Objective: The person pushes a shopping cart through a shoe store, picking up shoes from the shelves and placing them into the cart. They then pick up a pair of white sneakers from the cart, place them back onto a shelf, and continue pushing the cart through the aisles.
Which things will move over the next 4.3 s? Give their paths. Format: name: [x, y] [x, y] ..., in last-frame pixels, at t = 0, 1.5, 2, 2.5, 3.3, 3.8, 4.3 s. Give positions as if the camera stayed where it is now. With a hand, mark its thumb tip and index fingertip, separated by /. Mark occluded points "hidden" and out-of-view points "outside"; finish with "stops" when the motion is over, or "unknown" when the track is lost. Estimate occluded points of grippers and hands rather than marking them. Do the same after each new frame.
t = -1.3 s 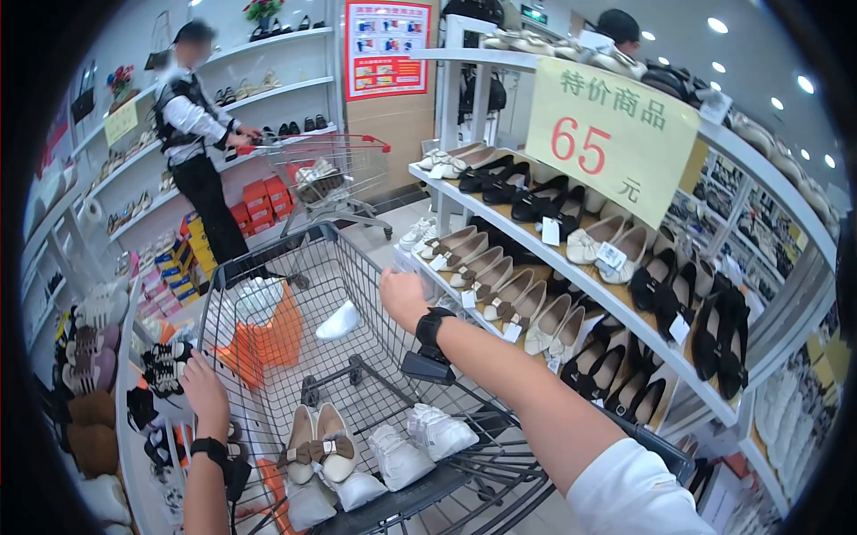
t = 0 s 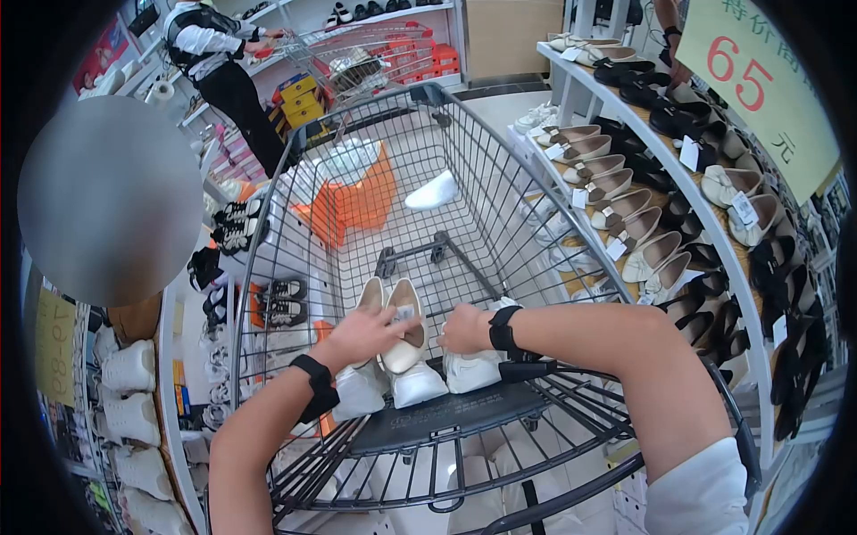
dark gray wire shopping cart: [406, 281] [406, 281] [406, 281] [406, 281] [406, 281] [435, 115] [428, 114]
pair of cream flats with brown bows: [387, 325] [424, 245] [426, 206] [429, 172] [438, 144] [436, 131] outside
left hand: [395, 343]/[415, 323] [411, 261]/[405, 259] [418, 195]/[415, 208] [421, 155]/[421, 157] [435, 124]/[430, 120] [358, 101]/[333, 95] [348, 107]/[343, 113]
right hand: [454, 345]/[454, 342] [451, 250]/[441, 236] [441, 214]/[430, 208] [432, 179]/[421, 180] [428, 149]/[427, 159] [428, 129]/[431, 142] outside

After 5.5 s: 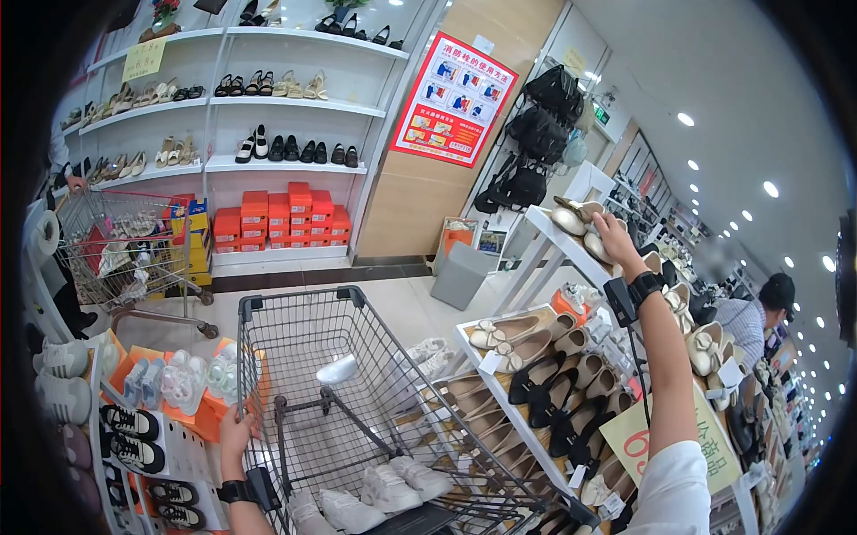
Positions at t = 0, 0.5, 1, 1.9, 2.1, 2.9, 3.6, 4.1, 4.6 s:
dark gray wire shopping cart: [335, 427] [336, 429] [332, 446] [329, 458] [328, 462] [350, 488] outside outside outside
left hand: [249, 418]/[246, 403] [251, 419]/[248, 411] [252, 417]/[249, 410] [246, 421]/[242, 417] [251, 425]/[242, 421] [255, 444]/[250, 438] [269, 512]/[262, 507] outside outside
right hand: [596, 217]/[599, 218] [559, 216]/[566, 200] [485, 272]/[487, 247] [412, 369]/[417, 364] [417, 371]/[420, 364] [428, 381]/[433, 371] [450, 449]/[454, 437] [469, 492]/[477, 482] outside

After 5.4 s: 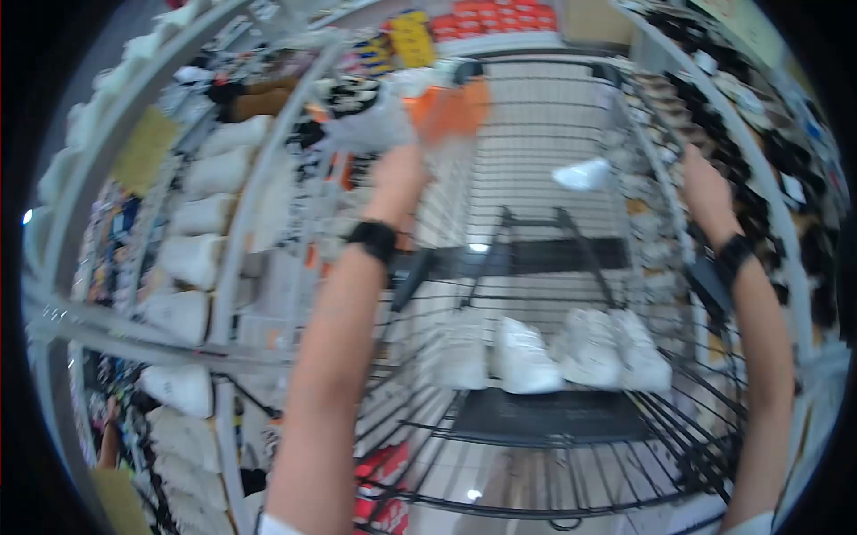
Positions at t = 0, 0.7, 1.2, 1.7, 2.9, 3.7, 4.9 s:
dark gray wire shopping cart: [546, 267] [588, 309] [591, 310] [527, 311] [520, 499] outside outside
left hand: [429, 183]/[411, 168] [396, 235]/[374, 219] [408, 244]/[386, 231] [407, 205]/[394, 197] [399, 448]/[395, 438] outside outside
right hand: [688, 168]/[691, 157] [681, 187]/[685, 180] [679, 193]/[683, 182] [675, 170]/[671, 152] [713, 407]/[726, 395] [684, 533]/[696, 528] outside

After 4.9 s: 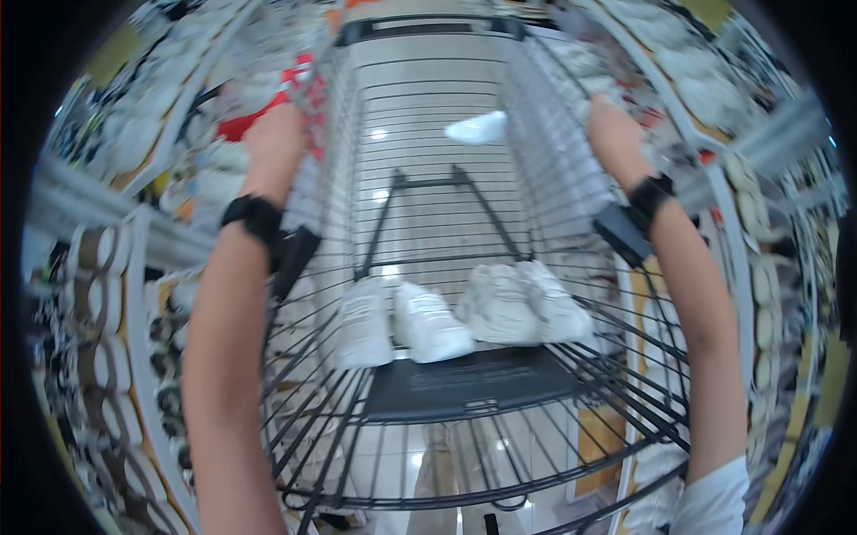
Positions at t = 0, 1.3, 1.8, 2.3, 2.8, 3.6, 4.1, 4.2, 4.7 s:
dark gray wire shopping cart: [442, 234] [479, 352] [484, 387] [487, 408] [480, 431] [493, 421] [483, 426] stops
left hand: [295, 128]/[290, 129] [289, 298]/[271, 283] [299, 345]/[286, 339] [300, 367]/[294, 360] [307, 402]/[301, 397] [316, 385]/[299, 380] [323, 385]/[294, 377] [322, 384]/[295, 375] [336, 393]/[315, 376]
right hand: [598, 112]/[600, 105] [617, 277]/[637, 260] [629, 335]/[644, 326] [632, 390]/[651, 375] [631, 399]/[655, 389] [644, 384]/[656, 380] [640, 385]/[645, 381] [640, 378]/[645, 374] [645, 364]/[651, 361]

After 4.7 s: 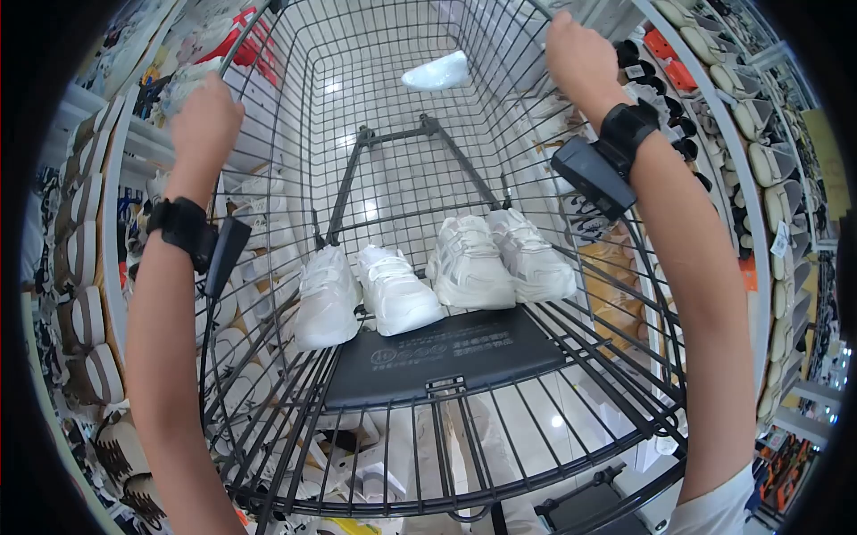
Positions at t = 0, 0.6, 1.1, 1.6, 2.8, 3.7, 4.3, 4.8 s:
dark gray wire shopping cart: [411, 185] [430, 160] [411, 156] [394, 152] [401, 94] [380, 38] [389, 36] [351, 39]
pair of white lace-up sneakers: [364, 293] [364, 293] [361, 284] [355, 277] [361, 177] [354, 142] [337, 37] outside
left hand: [233, 110]/[218, 92] [346, 233]/[348, 214] [321, 190]/[326, 176] [327, 167]/[332, 163] [359, 51]/[366, 44] outside outside outside
right hand: [562, 39]/[568, 36] [511, 30]/[510, 9] [409, 290]/[400, 265] [435, 291]/[386, 276] [399, 156]/[390, 145] [320, 83]/[331, 88] outside unknown

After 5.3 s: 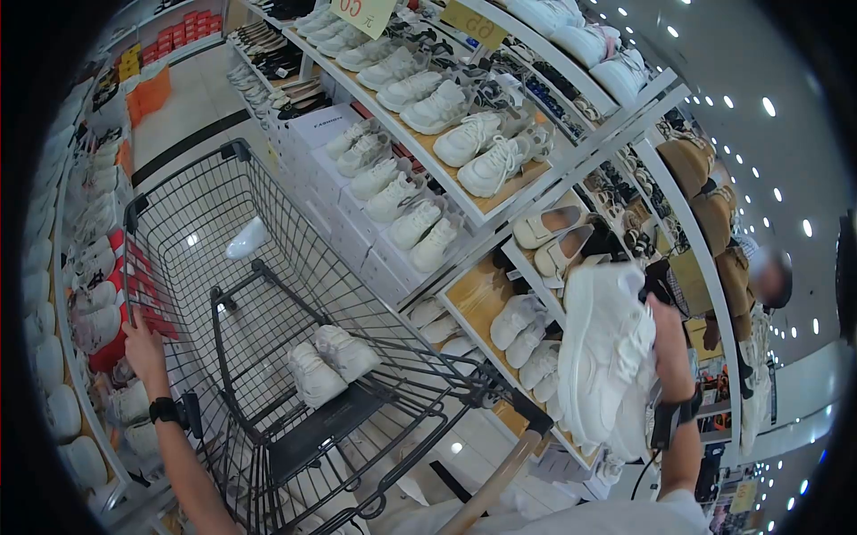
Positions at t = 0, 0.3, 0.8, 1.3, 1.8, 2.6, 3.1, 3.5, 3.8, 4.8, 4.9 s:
dark gray wire shopping cart: [274, 328] [254, 326] [251, 334] [242, 317] [242, 317] [242, 317] [242, 317] [242, 317] [242, 317] [246, 309] [243, 303]
pair of white lace-up sneakers: [609, 358] [592, 402] [528, 336] [494, 283] [491, 289] [490, 286] [490, 286] [490, 286] [490, 286] [490, 286] hidden
left hand: [148, 334]/[132, 306] [142, 337]/[125, 310] [371, 281]/[365, 249] [369, 272]/[371, 255] unknown
right hand: [650, 297]/[638, 318] [622, 362]/[616, 380] [540, 323]/[539, 333] [508, 267]/[510, 270] [504, 296]/[512, 284] [498, 280]/[500, 266] [519, 321]/[505, 315] [541, 151]/[510, 149] [416, 222]/[426, 216] [392, 289]/[384, 266] [391, 278]/[380, 256]

